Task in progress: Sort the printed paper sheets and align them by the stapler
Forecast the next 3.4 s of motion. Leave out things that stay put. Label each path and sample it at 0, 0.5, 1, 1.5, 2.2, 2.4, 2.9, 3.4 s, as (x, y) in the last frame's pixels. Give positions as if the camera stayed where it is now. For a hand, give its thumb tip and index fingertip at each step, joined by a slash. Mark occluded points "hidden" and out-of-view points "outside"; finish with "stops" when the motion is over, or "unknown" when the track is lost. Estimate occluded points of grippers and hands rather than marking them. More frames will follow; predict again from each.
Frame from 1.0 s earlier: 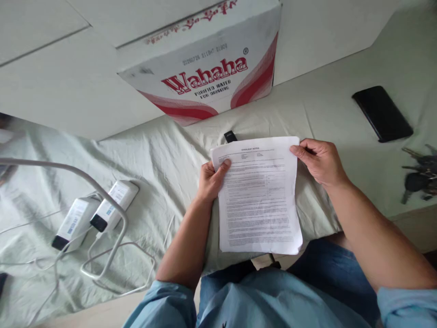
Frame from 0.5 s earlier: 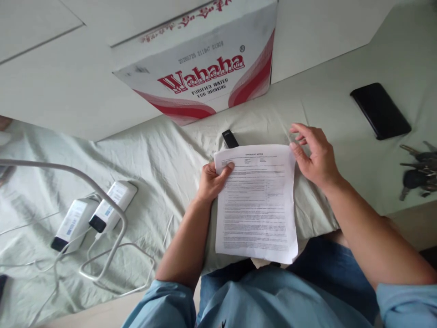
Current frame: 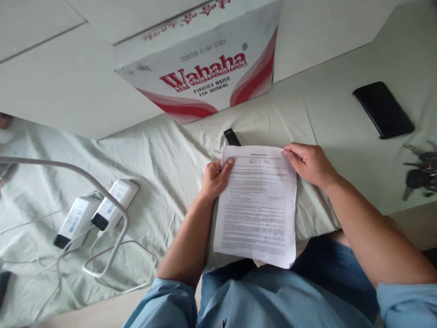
stack of printed paper sheets: (256, 204) (265, 212) (268, 205) (288, 210) (291, 197) (291, 197) (292, 196) (278, 196)
black stapler: (233, 138) (233, 138) (233, 138) (233, 138) (237, 146) (237, 144) (237, 145) (229, 130)
left hand: (234, 158)/(228, 175) (233, 155)/(227, 173) (229, 153)/(222, 171) (243, 174)/(234, 180) (236, 156)/(237, 145) (241, 160)/(243, 146) (239, 160)/(243, 147) (206, 157)/(227, 164)
right hand: (283, 152)/(281, 159) (290, 161)/(292, 165) (289, 159)/(290, 162) (295, 161)/(304, 164) (291, 143)/(296, 147) (291, 144)/(297, 148) (291, 147)/(296, 149) (294, 151)/(297, 147)

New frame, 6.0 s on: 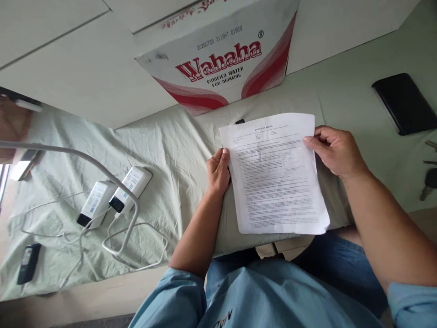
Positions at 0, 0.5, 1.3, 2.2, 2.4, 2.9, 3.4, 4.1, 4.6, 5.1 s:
stack of printed paper sheets: (274, 174) (274, 174) (273, 177) (268, 174) (268, 174) (269, 174) (295, 194) (297, 197) (299, 189) (302, 196)
black stapler: (240, 121) (240, 121) (240, 121) (240, 121) (240, 121) (240, 121) (240, 121) (240, 121) (248, 136) (247, 136)
left hand: (227, 148)/(225, 166) (227, 148)/(224, 168) (226, 149)/(223, 167) (230, 147)/(223, 166) (230, 146)/(223, 166) (225, 148)/(225, 165) (241, 154)/(245, 157) (241, 156)/(244, 156) (236, 152)/(248, 140) (239, 152)/(252, 145)
right hand: (301, 142)/(305, 143) (305, 136)/(312, 135) (301, 138)/(308, 139) (295, 139)/(299, 140) (297, 136)/(301, 134) (295, 138)/(299, 143) (296, 146)/(303, 152) (295, 143)/(314, 152) (303, 137)/(322, 148) (305, 144)/(311, 150)

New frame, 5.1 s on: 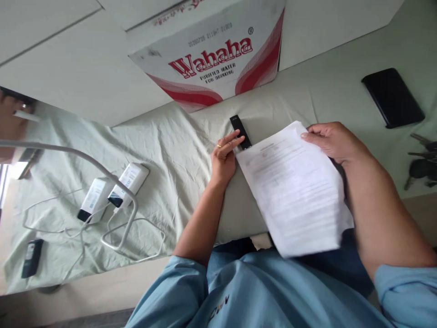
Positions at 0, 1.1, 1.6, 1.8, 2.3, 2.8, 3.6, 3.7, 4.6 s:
stack of printed paper sheets: (294, 189) (272, 156) (272, 156) (273, 158) stops
left hand: (234, 148)/(245, 140) (223, 138)/(221, 154) (220, 137)/(220, 155) (221, 138)/(220, 155) (221, 139)/(221, 157) (222, 140)/(221, 157) (224, 139)/(222, 157) (224, 140)/(223, 158) (220, 141)/(224, 160)
right hand: (296, 138)/(303, 144) (296, 129)/(302, 132) (301, 127)/(303, 130) (300, 128)/(301, 130) (297, 126)/(298, 131) (296, 125)/(298, 128) (295, 126)/(296, 128) (297, 125)/(298, 126) (295, 126)/(300, 124)

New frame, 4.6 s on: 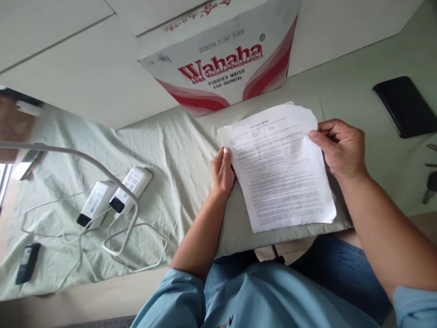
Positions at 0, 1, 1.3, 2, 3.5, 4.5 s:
stack of printed paper sheets: (279, 168) (269, 156) (265, 154) (251, 144) (288, 189) (296, 197)
left hand: (227, 148)/(230, 166) (224, 145)/(230, 155) (239, 151)/(239, 150) unknown
right hand: (306, 134)/(311, 132) (297, 136)/(309, 151) (295, 141)/(300, 147) (299, 171)/(300, 171) (309, 144)/(301, 150) (306, 148)/(306, 148)

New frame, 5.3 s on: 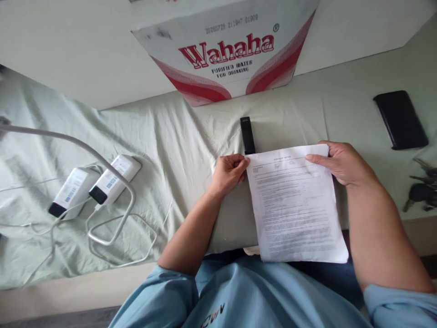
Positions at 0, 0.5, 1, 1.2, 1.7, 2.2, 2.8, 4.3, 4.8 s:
stack of printed paper sheets: (296, 203) (294, 203) (289, 202) (290, 199) (291, 202) (279, 187) (282, 184) (282, 182) (279, 185)
black stapler: (247, 135) (247, 135) (248, 135) (247, 131) (246, 126) stops
left hand: (253, 159)/(245, 172) (246, 158)/(243, 169) (238, 160)/(250, 144) (240, 162)/(255, 148) (231, 150)/(238, 168) (240, 152)/(229, 164) (234, 150)/(235, 161) (233, 149)/(232, 167) (233, 150)/(233, 167)
right hand: (303, 157)/(309, 158) (302, 151)/(306, 156) (301, 148)/(304, 152) (302, 148)/(305, 152) (304, 152)/(306, 155) (303, 149)/(307, 142) (314, 141)/(319, 143) (315, 138)/(320, 136) (311, 139)/(317, 139)

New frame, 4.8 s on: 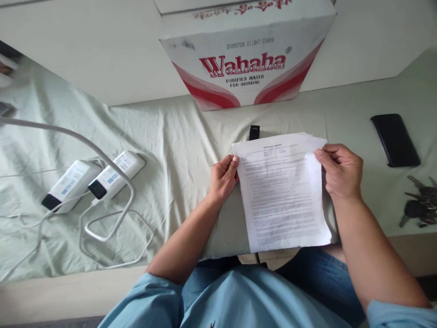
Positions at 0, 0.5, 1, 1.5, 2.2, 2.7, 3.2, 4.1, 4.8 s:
stack of printed paper sheets: (282, 192) (282, 193) (281, 192) (282, 197) (293, 207) (290, 207) (291, 205) (293, 222) (274, 185)
left hand: (240, 155)/(237, 171) (242, 155)/(238, 172) (244, 155)/(236, 173) (246, 158)/(238, 175) (246, 163)/(246, 172) (245, 163)/(244, 169) (245, 160)/(244, 163) (237, 166)/(242, 147) (246, 162)/(232, 170)
right hand: (314, 151)/(319, 151) (311, 150)/(315, 151) (309, 145)/(310, 146) (314, 149)/(314, 155) (310, 153)/(317, 164) (304, 155)/(316, 166) (306, 152)/(317, 165) (304, 177)/(309, 178) (309, 159)/(310, 153)

